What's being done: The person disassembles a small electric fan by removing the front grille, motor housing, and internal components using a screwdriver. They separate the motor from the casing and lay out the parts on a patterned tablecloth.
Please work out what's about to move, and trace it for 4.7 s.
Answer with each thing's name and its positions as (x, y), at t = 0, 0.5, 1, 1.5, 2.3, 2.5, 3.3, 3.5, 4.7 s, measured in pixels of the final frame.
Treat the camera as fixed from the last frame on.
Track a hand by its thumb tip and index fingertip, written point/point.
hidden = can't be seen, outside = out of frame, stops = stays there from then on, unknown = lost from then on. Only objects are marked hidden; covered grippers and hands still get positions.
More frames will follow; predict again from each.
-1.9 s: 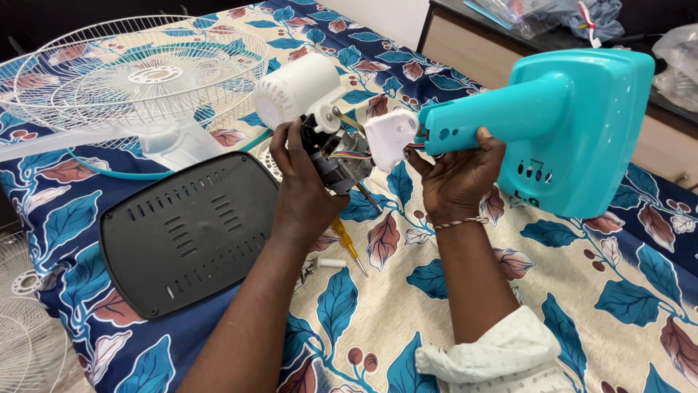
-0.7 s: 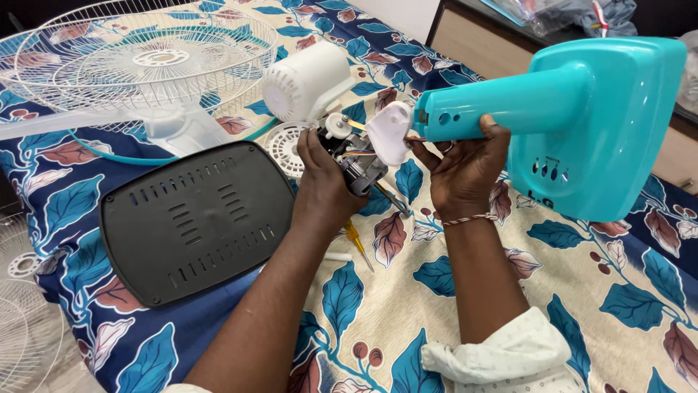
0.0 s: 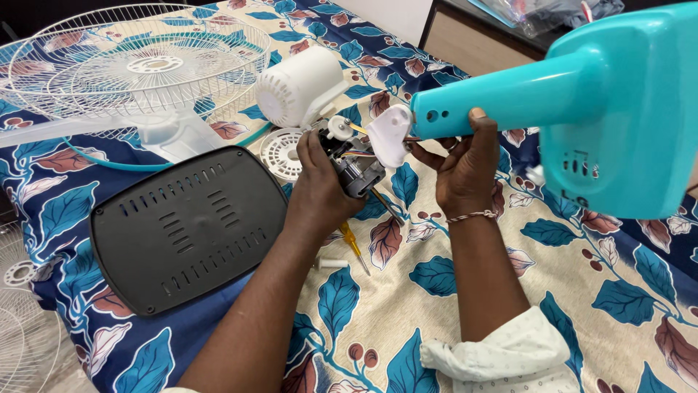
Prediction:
teal fan stand: (583, 100) (609, 106) (601, 134) (599, 132) (592, 120) (593, 121) (583, 119) (573, 128) (564, 180)
metal fan motor: (352, 164) (356, 161) (372, 137) (372, 139) (369, 145) (369, 147) (359, 150) (356, 159) (362, 164)
left hand: (364, 200)/(313, 130) (356, 191)/(323, 112) (362, 156)/(365, 74) (363, 162)/(371, 80) (357, 171)/(362, 97) (360, 172)/(357, 98) (353, 181)/(373, 124) (336, 183)/(370, 137) (338, 175)/(374, 135)
right hand: (478, 114)/(457, 109) (494, 124)/(481, 112) (503, 131)/(484, 122) (499, 131)/(477, 124) (481, 122)/(468, 112) (475, 122)/(464, 114) (472, 133)/(465, 126) (465, 143)/(459, 138) (444, 190)/(453, 201)

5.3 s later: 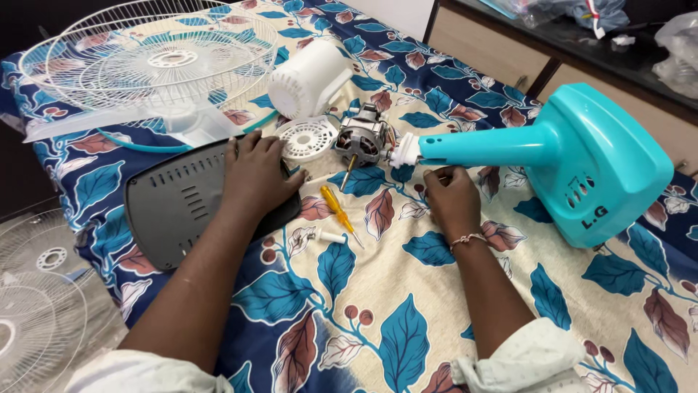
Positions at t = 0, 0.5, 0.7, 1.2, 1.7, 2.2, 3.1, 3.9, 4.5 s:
black vented base plate: (209, 199) (209, 199) (209, 199) (209, 199) (217, 206) (198, 161) (277, 89) stops
white round perforated motor cover: (305, 139) (276, 96) (279, 97) (309, 134) (304, 144) stops
left hand: (301, 176)/(281, 139) (264, 122)/(256, 116) (267, 124)/(260, 116) (287, 151)/(289, 134) (200, 177)/(177, 146) (152, 106)/(172, 119) (264, 123)/(268, 125) (294, 174)/(289, 164) (283, 166)/(280, 153)
right hand: (427, 171)/(436, 178) (426, 172)/(435, 179) (425, 175)/(431, 181) (422, 177)/(426, 181) (418, 178)/(424, 181) (419, 181)/(425, 185) (417, 181)/(423, 185) (407, 190)/(411, 179) (354, 161)/(390, 114)

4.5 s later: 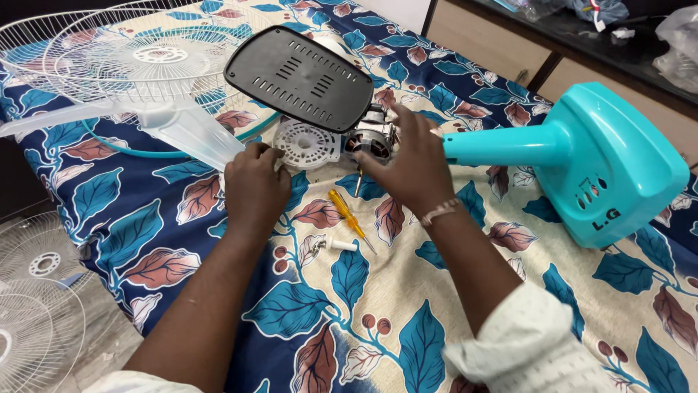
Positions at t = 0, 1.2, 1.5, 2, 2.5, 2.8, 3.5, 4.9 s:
metal fan motor: (372, 140) (389, 137) (426, 118) (411, 178) stops
black vented base plate: (300, 79) (300, 79) (300, 79) (300, 79) (335, 105) (346, 55) (361, 86) (361, 86)
left hand: (283, 167)/(280, 154) (284, 171)/(280, 162) (285, 168)/(282, 159) (304, 163)/(282, 149) (302, 110)/(308, 128) (308, 42)/(312, 61) (318, 119)/(319, 118) (219, 175)/(215, 145)
right hand: (359, 161)/(396, 110) (386, 157)/(400, 121) (417, 140)/(441, 101) (414, 207)/(420, 157) (413, 205)/(420, 157) (410, 203)/(416, 154) (413, 209)/(416, 158) (418, 209)/(419, 158)

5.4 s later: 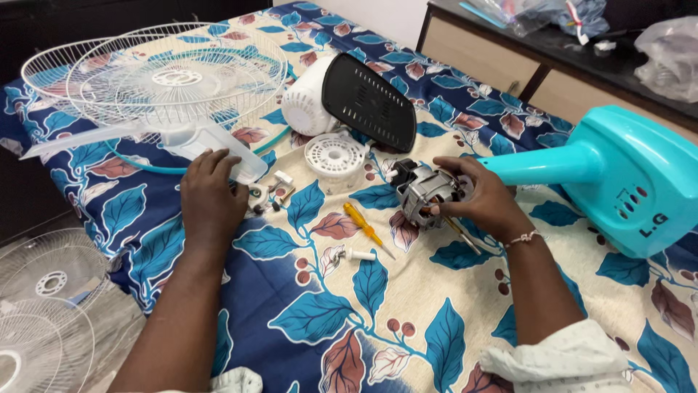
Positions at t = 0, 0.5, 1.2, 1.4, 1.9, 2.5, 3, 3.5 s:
metal fan motor: (428, 193) (451, 147) (383, 175) (381, 179) (375, 180) (382, 187) stops
left hand: (240, 184)/(237, 159) (241, 186)/(240, 161) (240, 187)/(240, 162) (243, 184)/(239, 158) (220, 188)/(230, 160) (217, 182)/(226, 170) (218, 182)/(227, 176) (312, 167)/(301, 155)
right hand: (435, 216)/(434, 165) (451, 160)/(462, 116) (369, 196)/(391, 150) (371, 198)/(392, 151) (359, 188)/(356, 162) (301, 206)/(292, 203) (306, 201)/(304, 193) (469, 156)/(457, 173)

